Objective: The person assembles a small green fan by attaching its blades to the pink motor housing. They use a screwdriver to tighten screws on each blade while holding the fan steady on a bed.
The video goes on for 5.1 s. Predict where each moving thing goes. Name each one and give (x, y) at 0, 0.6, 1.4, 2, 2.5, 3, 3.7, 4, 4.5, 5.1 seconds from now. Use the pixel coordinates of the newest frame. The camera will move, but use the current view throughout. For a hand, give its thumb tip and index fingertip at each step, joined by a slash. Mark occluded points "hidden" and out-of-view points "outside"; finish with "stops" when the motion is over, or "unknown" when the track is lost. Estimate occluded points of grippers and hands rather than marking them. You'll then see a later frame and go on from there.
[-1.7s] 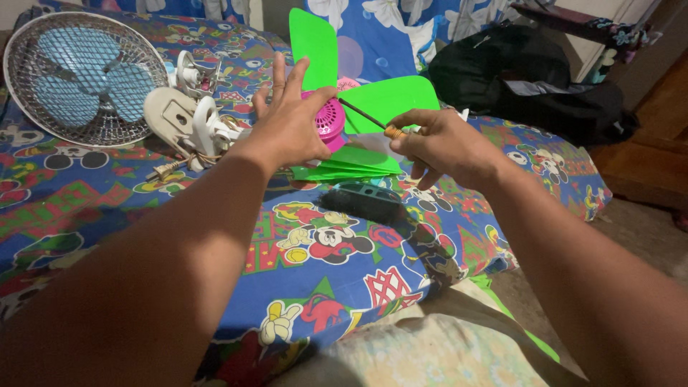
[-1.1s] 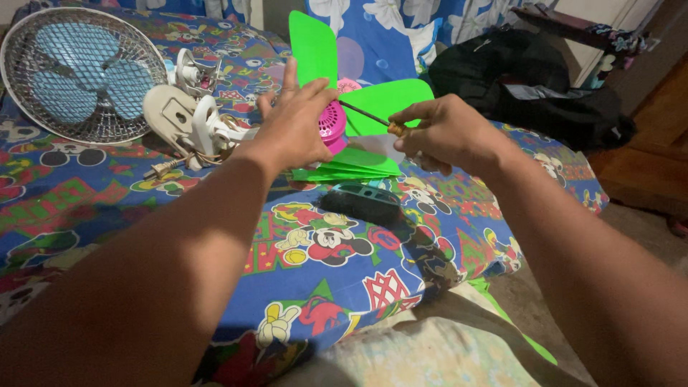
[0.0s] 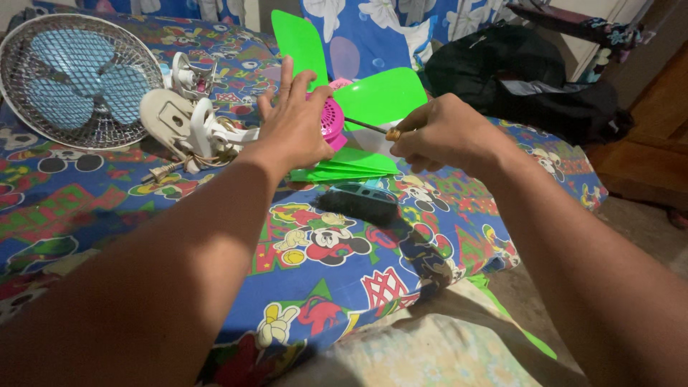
orange-handled screwdriver: (390, 133) (384, 135) (373, 136) (371, 131) (372, 130) (373, 132) stops
green plastic fan blade: (381, 99) (379, 90) (375, 83) (373, 72) (373, 74) (373, 76) (373, 85) (375, 84) (376, 85) (377, 92)
left hand: (335, 156)/(329, 92) (333, 153)/(330, 86) (335, 147)/(327, 84) (330, 140)/(320, 77) (327, 143)/(323, 79) (329, 144)/(322, 77) (326, 150)/(328, 84) (328, 149)/(325, 85) (326, 150)/(328, 85) (325, 155)/(328, 88)
right hand: (397, 147)/(400, 140) (392, 144)/(396, 150) (373, 143)/(382, 151) (369, 134)/(376, 144) (369, 137)/(379, 145) (373, 141)/(383, 135) (378, 144)/(383, 139) (372, 141)/(380, 150) (374, 143)/(380, 150) (380, 145)/(383, 139)

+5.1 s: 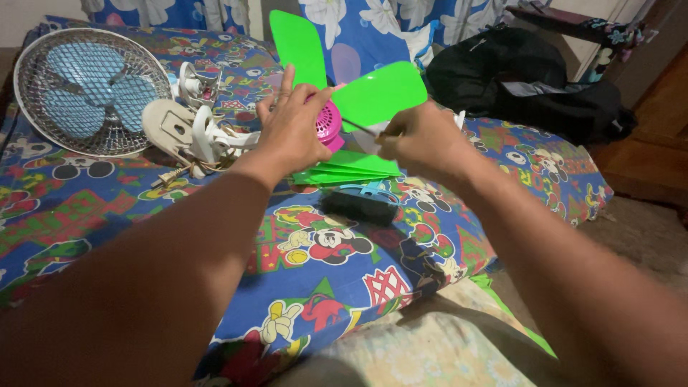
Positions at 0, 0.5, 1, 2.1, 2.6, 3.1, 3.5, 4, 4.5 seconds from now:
pink clip fan with green blade: (325, 123) (327, 131) (327, 132) (329, 136) (330, 137) (331, 136) (331, 135) stops
orange-handled screwdriver: (380, 138) (381, 130) (378, 133) (374, 143) (373, 143) (382, 143) (381, 145) (399, 147) (413, 150)
green plastic fan blade: (380, 96) (382, 108) (381, 108) (386, 116) (386, 117) (386, 117) (384, 117) stops
left hand: (329, 158)/(331, 92) (332, 166)/(332, 75) (333, 165)/(333, 77) (336, 167)/(336, 84) (334, 168)/(338, 87) (333, 170)/(337, 92) (334, 169)/(340, 109) (333, 167)/(336, 104) (335, 163)/(338, 99)
right hand: (382, 147)/(386, 141) (387, 145)/(390, 132) (381, 146)/(382, 137) (371, 150)/(373, 152) (371, 147)/(370, 150) (384, 154)/(384, 144) (380, 153)/(384, 150) (400, 156)/(401, 151) (421, 160)/(418, 157)

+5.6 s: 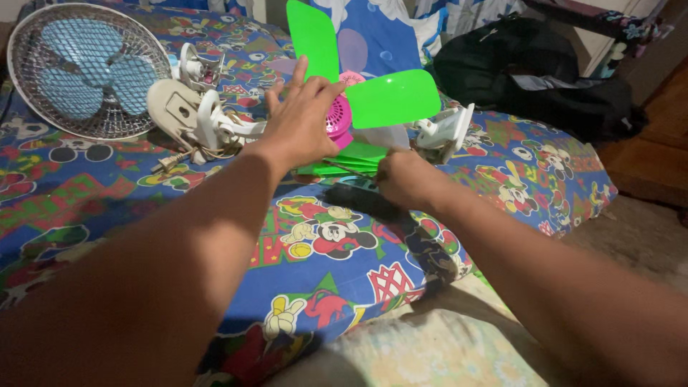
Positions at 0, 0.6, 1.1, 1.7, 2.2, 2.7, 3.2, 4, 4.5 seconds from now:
orange-handled screwdriver: (374, 180) (384, 171) stops
green plastic fan blade: (392, 99) (394, 108) (396, 114) (399, 118) (400, 121) (404, 121) (411, 130) (337, 152) (358, 154)
left hand: (340, 147)/(344, 85) (335, 156)/(347, 94) (334, 159)/(349, 96) (329, 161)/(345, 99) (324, 162)/(346, 98) (324, 163)/(346, 104) (319, 161)/(345, 103) (318, 160)/(347, 103) (315, 165)/(347, 110)
right hand: (383, 182)/(377, 181) (382, 169)/(383, 159) (378, 162)/(375, 87) (372, 153)/(369, 93) (369, 153)/(369, 99) (376, 149)/(375, 92) (382, 159)/(375, 107) (369, 176)/(356, 133) (375, 125)/(377, 74)

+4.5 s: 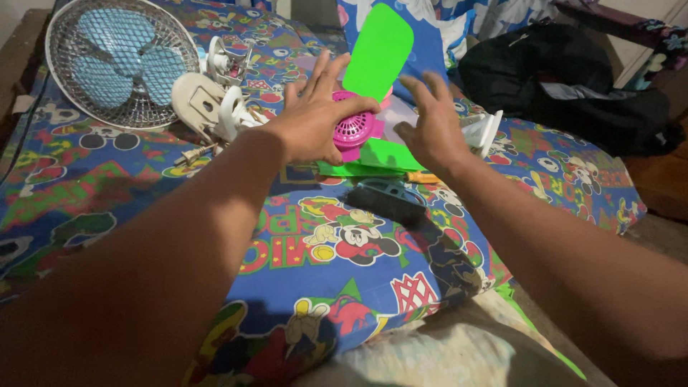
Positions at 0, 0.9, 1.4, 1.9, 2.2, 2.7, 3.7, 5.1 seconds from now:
pink clip fan with green blade: (350, 126) (347, 156) (350, 152) (357, 152) (355, 151) (355, 151) (349, 148) (355, 147)
left hand: (337, 168)/(374, 114) (319, 198)/(376, 152) (337, 212)/(373, 110) (347, 192)/(368, 123) (343, 192)/(369, 124) (345, 192)/(369, 128) (338, 190)/(364, 123) (340, 184)/(372, 123)
right hand: (399, 130)/(406, 79) (381, 153)/(379, 88) (393, 167)/(391, 108) (388, 173)/(390, 116) (390, 173)/(389, 119) (382, 177)/(384, 124) (384, 170)/(374, 119) (386, 173)/(386, 128)

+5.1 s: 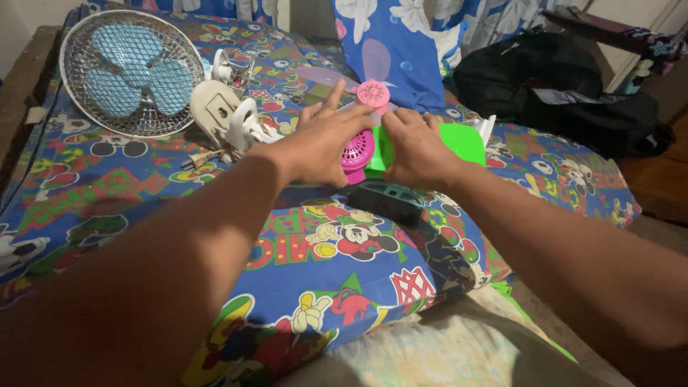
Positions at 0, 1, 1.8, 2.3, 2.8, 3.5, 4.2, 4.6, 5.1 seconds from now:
pink clip fan with green blade: (356, 148) (366, 142) (365, 141) (364, 137) (365, 138) (363, 135) (366, 125) (366, 127) (370, 123)
left hand: (342, 184)/(372, 125) (352, 183)/(381, 119) (352, 181)/(380, 118) (363, 171)/(378, 108) (353, 176)/(377, 113) (357, 172)/(371, 98) (368, 160)/(371, 92) (375, 153)/(375, 95) (375, 153)/(373, 92)
right hand: (386, 173)/(385, 129) (395, 160)/(400, 128) (395, 158)/(401, 130) (393, 165)/(396, 109) (413, 147)/(398, 109) (411, 153)/(395, 102) (432, 152)/(431, 138) (430, 163)/(420, 146) (411, 187)/(413, 172)

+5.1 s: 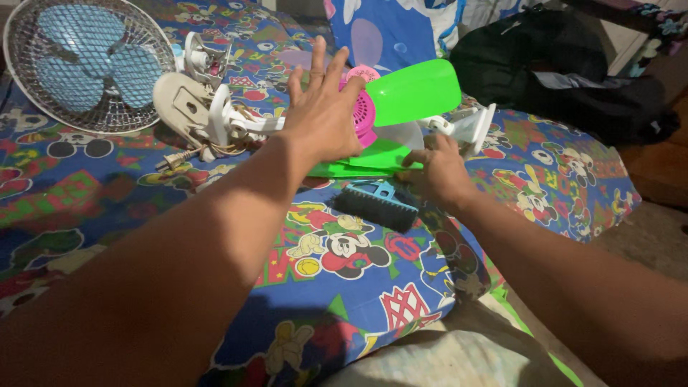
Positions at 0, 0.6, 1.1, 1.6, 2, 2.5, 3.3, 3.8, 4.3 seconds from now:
orange-handled screwdriver: (402, 174) (404, 176) (412, 172) (424, 158) (429, 138) (421, 152) (419, 152) stops
left hand: (364, 147)/(361, 80) (357, 148)/(363, 81) (366, 143)/(361, 73) (356, 137)/(351, 73) (351, 141)/(350, 76) (358, 147)/(358, 76) (357, 149)/(356, 79) (358, 149)/(356, 82) (367, 149)/(356, 85)
right hand: (404, 181)/(406, 165) (403, 184)/(404, 170) (415, 180)/(416, 169) (426, 165)/(424, 157) (432, 151)/(431, 142) (425, 161)/(423, 152) (419, 162)/(427, 150) (418, 174)/(420, 157) (426, 175)/(422, 158)

